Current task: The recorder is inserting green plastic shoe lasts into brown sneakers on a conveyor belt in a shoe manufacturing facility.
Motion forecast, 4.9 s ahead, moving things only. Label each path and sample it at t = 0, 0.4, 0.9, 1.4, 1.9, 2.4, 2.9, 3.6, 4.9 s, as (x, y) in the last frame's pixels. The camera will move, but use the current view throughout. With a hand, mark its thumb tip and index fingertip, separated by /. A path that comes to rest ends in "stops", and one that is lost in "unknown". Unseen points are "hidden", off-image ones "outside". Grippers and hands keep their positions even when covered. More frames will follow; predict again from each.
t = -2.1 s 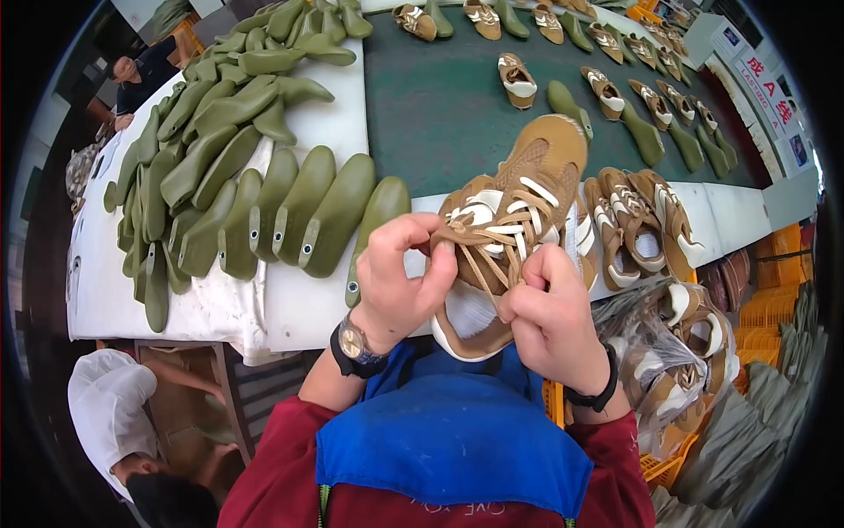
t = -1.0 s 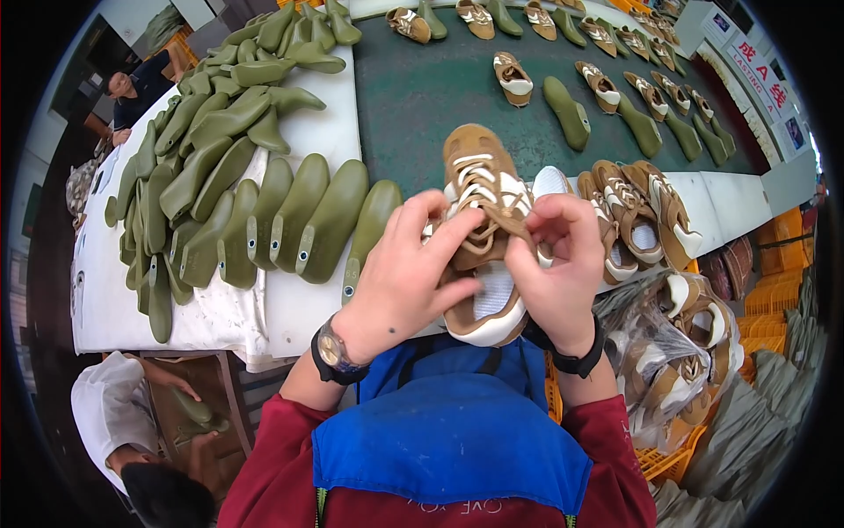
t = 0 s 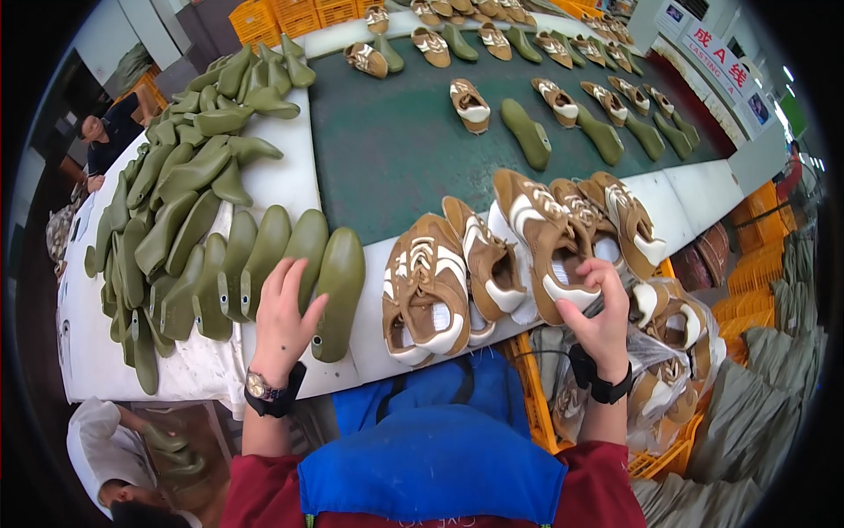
brown sneaker with white stripes: (543, 244) (533, 248) (535, 243) (539, 239) (549, 187) (383, 117) (392, 113) (409, 108) (409, 108)
green plastic shoe last: (338, 292) (339, 289) (400, 141) (428, 158) (455, 149) stops
green plastic shoe last: (305, 251) (305, 251) (305, 251) (305, 251) (305, 251) (305, 251) (305, 251) (305, 251) (297, 270)
left hand: (319, 299)/(300, 259) (338, 331)/(320, 290) (394, 147)/(385, 126) (437, 169)/(422, 155) (481, 239)/(503, 181) (378, 180)/(366, 145) (397, 148)/(393, 125) (310, 289)/(309, 248) (297, 297)/(278, 272)
right hand: (560, 304)/(589, 291) (546, 308)/(570, 296) (540, 318)/(563, 304) (539, 317)/(561, 301) (528, 282)/(554, 264) (537, 302)/(547, 274) (574, 318)/(575, 306) (682, 476)/(662, 482) outside

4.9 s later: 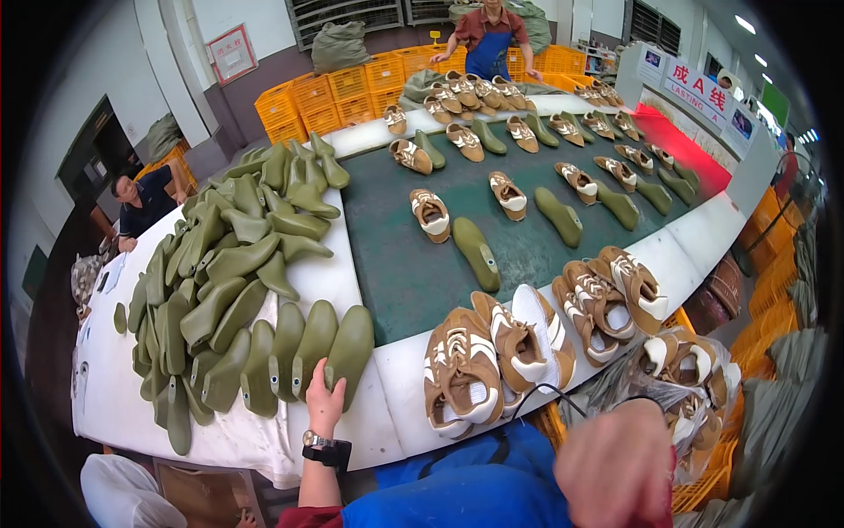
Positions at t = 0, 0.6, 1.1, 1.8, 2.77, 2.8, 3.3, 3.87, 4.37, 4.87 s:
brown sneaker with white stripes: (513, 343) (513, 343) (513, 343) (504, 339) (430, 338) (423, 341) (427, 362) (418, 360) (362, 306) (371, 235)
green plastic shoe last: (348, 356) (381, 311) (395, 282) (412, 276) stops
left hand: (342, 381)/(323, 358) (374, 321)/(365, 296) (405, 300)/(381, 275) (441, 418)/(434, 384) (444, 379)/(434, 340) (439, 376)/(428, 339) (424, 381)/(393, 347) (442, 416)/(419, 382) (380, 322)/(361, 306) (374, 258)/(367, 249)
right hand: (624, 514)/(600, 526) (530, 459)/(520, 448) (551, 420)/(547, 410) (534, 362)/(537, 345) (462, 412)/(458, 388) (462, 410)/(460, 384) (462, 373)/(462, 357) (461, 365)/(462, 350) (529, 391)/(526, 379) (552, 398)/(551, 390)

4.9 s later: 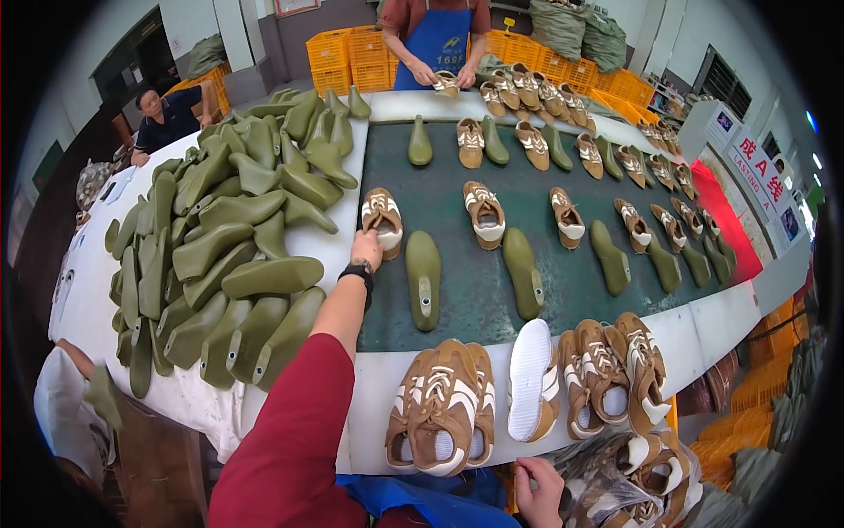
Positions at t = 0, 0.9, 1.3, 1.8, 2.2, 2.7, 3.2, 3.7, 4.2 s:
brown sneaker with white stripes: (380, 222) (347, 241) stops
green plastic shoe last: (287, 335) (298, 370) (304, 389) stops
green plastic shoe last: (256, 338) (256, 338) (259, 339) (302, 378) stops
green plastic shoe last: (273, 277) (273, 277) (273, 277) (273, 288) (273, 283) (196, 324) (271, 437) (265, 367) (277, 372)
left hand: (379, 243)/(374, 231) (312, 375)/(295, 342) (265, 349)/(247, 326) (256, 298)/(254, 272) (286, 304)/(288, 280) (159, 314)/(183, 289) (240, 413)/(272, 393) (249, 348)/(266, 342) (228, 364)/(215, 354)
right hand: (520, 469)/(521, 461) (422, 481)/(416, 474) (414, 482)/(408, 477) (409, 479)/(405, 472) (436, 478)/(432, 472) (414, 473)/(409, 456) (312, 476)/(317, 432) (332, 492)/(316, 463) (342, 489)/(330, 474)

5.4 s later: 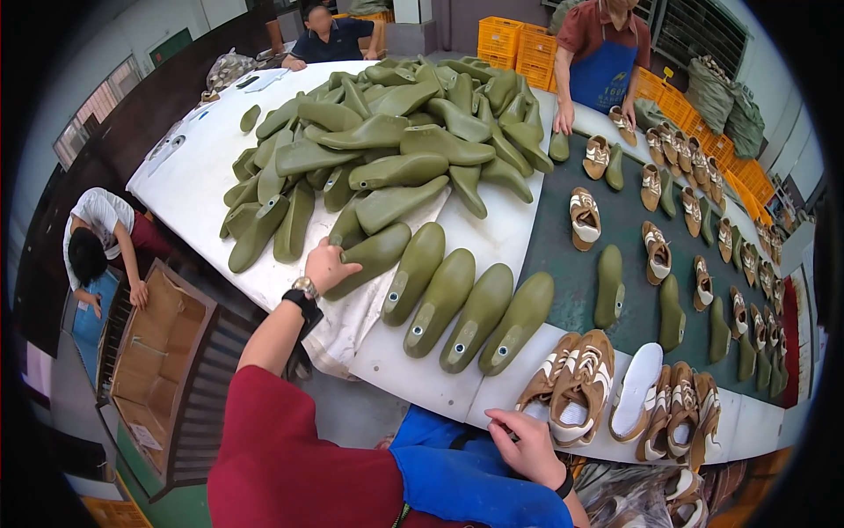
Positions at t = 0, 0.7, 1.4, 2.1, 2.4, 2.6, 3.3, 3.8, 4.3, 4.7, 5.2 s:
brown sneaker with white stripes: (637, 392) (637, 392) (637, 392) (637, 392) (637, 392) (637, 392) (637, 392) (635, 388) (624, 358) (580, 372) (598, 370)
green plastic shoe last: (368, 260) (366, 286) stops
green plastic shoe last: (293, 222) (290, 216) (317, 217) (323, 242) stops
green plastic shoe last: (400, 203) (400, 203) (400, 203) (400, 203) (425, 218) (444, 224) (563, 249) (591, 265) (639, 300) stops
left hand: (358, 269)/(339, 257) (299, 245)/(278, 233) (334, 239)/(302, 220) (321, 246)/(309, 226) (386, 222)/(378, 192) (407, 218)/(403, 187) (532, 258)/(539, 232) (550, 281)/(562, 256) (595, 410)/(597, 351) (576, 397)/(580, 350) (567, 390)/(578, 366)
right hand: (492, 428)/(490, 414) (494, 429)/(492, 418) (490, 430)/(489, 418) (493, 435)/(493, 423) (520, 445)/(523, 434) (538, 452)/(542, 441) (580, 461)/(586, 451) (620, 424)/(639, 415) (586, 436)/(595, 426) (595, 411)/(618, 393) (598, 404)/(618, 389)

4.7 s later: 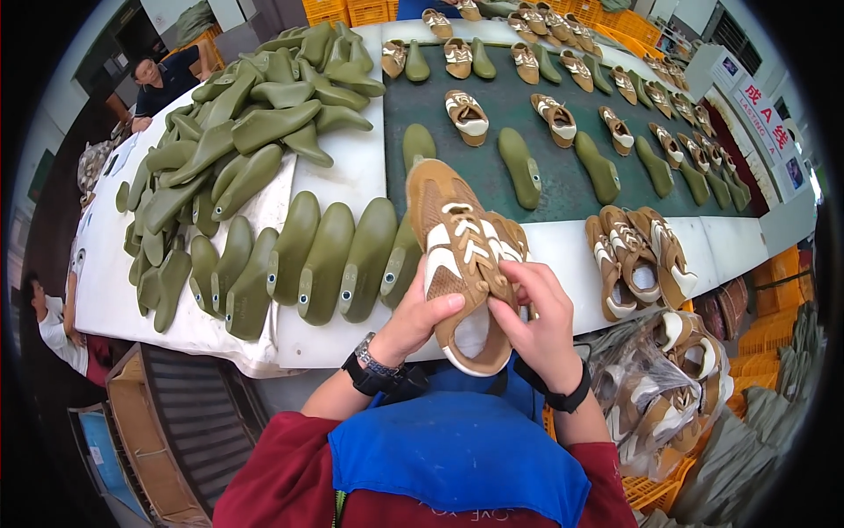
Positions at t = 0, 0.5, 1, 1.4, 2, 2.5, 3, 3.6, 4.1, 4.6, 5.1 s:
brown sneaker with white stripes: (459, 264) (480, 254) (470, 276) (467, 284) (475, 280) (474, 256) (500, 248) (401, 128) (410, 127) (432, 124) (432, 124)
left hand: (460, 293)/(456, 242) (457, 289)/(453, 260) (469, 287)/(471, 277) (462, 284)/(465, 284) (457, 307)/(459, 250) (421, 267)/(414, 241) (474, 348)/(462, 300) (396, 151)/(380, 135) (405, 156)/(398, 131) (383, 284)/(394, 238) (472, 339)/(462, 275)
right hand: (498, 298)/(511, 268) (499, 289)/(510, 263) (482, 309)/(486, 281) (484, 310)/(483, 289) (490, 304)/(496, 280) (515, 291)/(540, 246) (511, 284)/(530, 248) (545, 316)/(554, 302) (542, 323)/(550, 311) (544, 315)/(553, 301) (523, 312)/(527, 291)

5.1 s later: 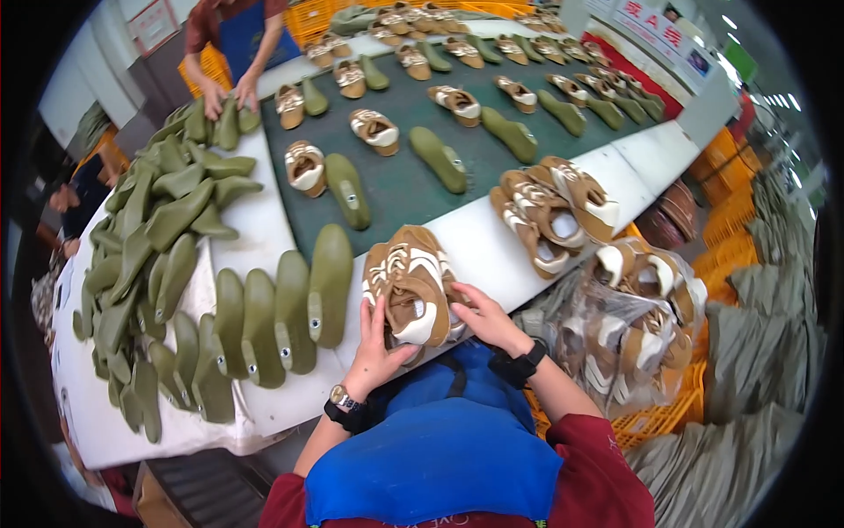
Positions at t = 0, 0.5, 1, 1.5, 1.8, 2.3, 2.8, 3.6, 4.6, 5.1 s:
brown sneaker with white stripes: (580, 198) (578, 192) (398, 265) (360, 330) (359, 322) (366, 321) (365, 309) (369, 315) (387, 288) (372, 299)
left hand: (418, 350)/(383, 296) (426, 341)/(396, 291) (406, 317)/(350, 258) (348, 357)/(325, 333) (339, 345)/(332, 335) (325, 337)/(319, 328) (334, 329)/(346, 303) (340, 332)/(338, 305) (317, 317)/(307, 288) (316, 333)/(318, 309)
right hand: (457, 307)/(455, 286) (592, 228)/(597, 207) (417, 355)/(404, 331) (368, 359)/(343, 339) (376, 339)/(352, 322) (383, 352)/(375, 357) (375, 317)/(366, 306) (389, 308)/(377, 293) (407, 287)/(392, 270) (397, 301)/(379, 283)

